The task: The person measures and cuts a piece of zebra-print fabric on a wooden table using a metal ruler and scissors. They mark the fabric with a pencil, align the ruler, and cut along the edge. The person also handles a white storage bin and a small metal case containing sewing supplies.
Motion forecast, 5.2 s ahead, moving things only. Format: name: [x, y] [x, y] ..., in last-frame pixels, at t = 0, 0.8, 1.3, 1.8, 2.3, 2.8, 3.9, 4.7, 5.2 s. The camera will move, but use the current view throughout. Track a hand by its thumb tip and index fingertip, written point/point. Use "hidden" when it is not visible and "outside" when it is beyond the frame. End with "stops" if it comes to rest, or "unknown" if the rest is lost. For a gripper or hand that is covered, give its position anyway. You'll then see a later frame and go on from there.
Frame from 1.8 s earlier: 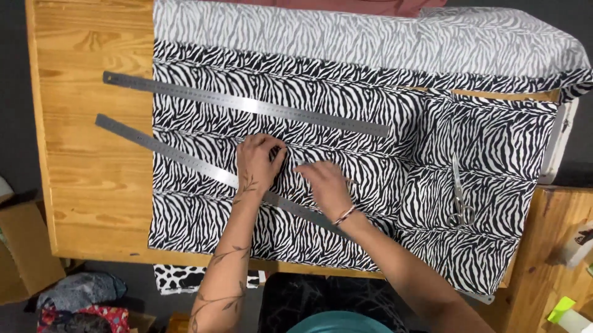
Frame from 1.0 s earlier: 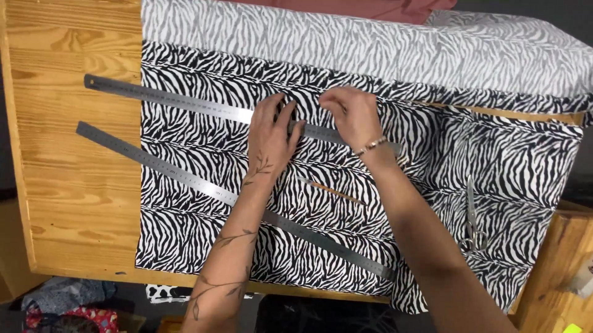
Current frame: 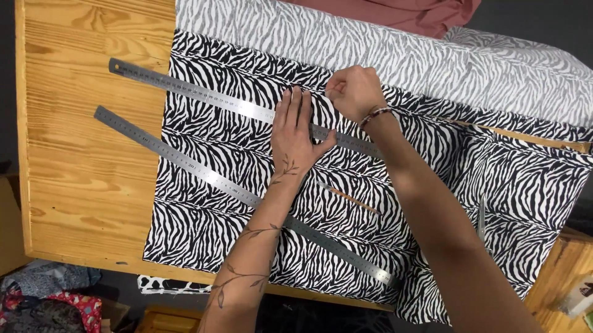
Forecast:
left hand: [335, 128]/[309, 91] [307, 118]/[304, 92] [287, 108]/[271, 74] [223, 96]/[195, 73] [213, 79]/[183, 58] [222, 91]/[190, 62] [239, 92]/[203, 61] [262, 177]/[248, 147] [263, 259]/[239, 247]
right hand: [331, 95]/[326, 92] [326, 115]/[331, 111] [302, 183]/[299, 175] [239, 90]/[240, 85] [222, 65]/[219, 62] [217, 61]/[213, 60] [327, 174]/[329, 170] [313, 178]/[311, 171] [527, 320]/[529, 321]

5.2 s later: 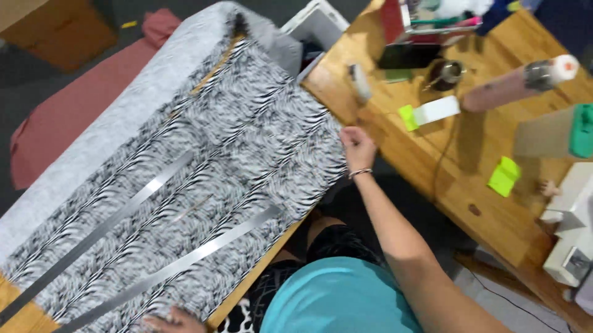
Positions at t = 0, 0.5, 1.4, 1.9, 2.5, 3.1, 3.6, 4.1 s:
silver metal scissors: [239, 171] [239, 171] [241, 120] [182, 108] [159, 114] [147, 124] [150, 127] [146, 131]
left hand: [170, 305]/[143, 319] [194, 301]/[168, 318] [184, 254]/[159, 262] [155, 216]/[137, 219] [119, 190]/[99, 194] [121, 172]/[90, 174] stops
right hand: [341, 133]/[343, 132] [388, 108]/[384, 106] [264, 129]/[267, 117] [201, 120]/[213, 99] [177, 120]/[180, 110] [171, 129]/[176, 115] [173, 129]/[185, 117] [171, 132]/[178, 119]

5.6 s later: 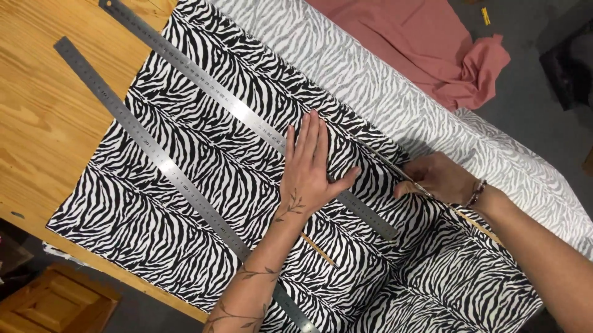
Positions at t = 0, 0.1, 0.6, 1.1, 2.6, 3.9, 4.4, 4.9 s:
silver metal scissors: [400, 173] [400, 172] [390, 165] [379, 157] [345, 133] [323, 119] [311, 109] [298, 100]
left hand: [361, 169]/[325, 119] [362, 169]/[324, 118] [360, 169]/[325, 121] [334, 155]/[308, 118] [273, 100]/[240, 60] [276, 105]/[235, 60] stops
right hand: [389, 187]/[413, 192] [387, 187]/[412, 191] [376, 184]/[402, 184] [365, 176]/[390, 177] [341, 149]/[361, 153] [308, 126]/[338, 126] [296, 125]/[326, 126] [283, 113]/[314, 115]

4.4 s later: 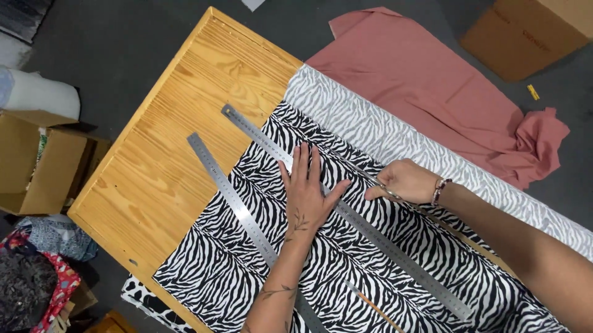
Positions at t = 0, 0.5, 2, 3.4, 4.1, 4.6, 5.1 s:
silver metal scissors: [377, 183] [364, 175] [349, 169] [316, 144] [311, 141] [314, 165] [321, 213]
roll of zebra-print fabric: [449, 168] [449, 168] [449, 168] [449, 168] [452, 165] [450, 171] [457, 198]
left hand: [350, 181]/[317, 147] [351, 183]/[316, 147] [292, 152]/[281, 131] [295, 147]/[283, 127] [315, 89]/[291, 70] [306, 90]/[297, 85] [298, 93]/[295, 86]
right hand: [363, 196]/[391, 197] [352, 186]/[379, 188] [338, 181]/[361, 184] [312, 158]/[331, 163] [303, 156]/[333, 157] [310, 172]/[325, 178] [409, 179]/[419, 170]

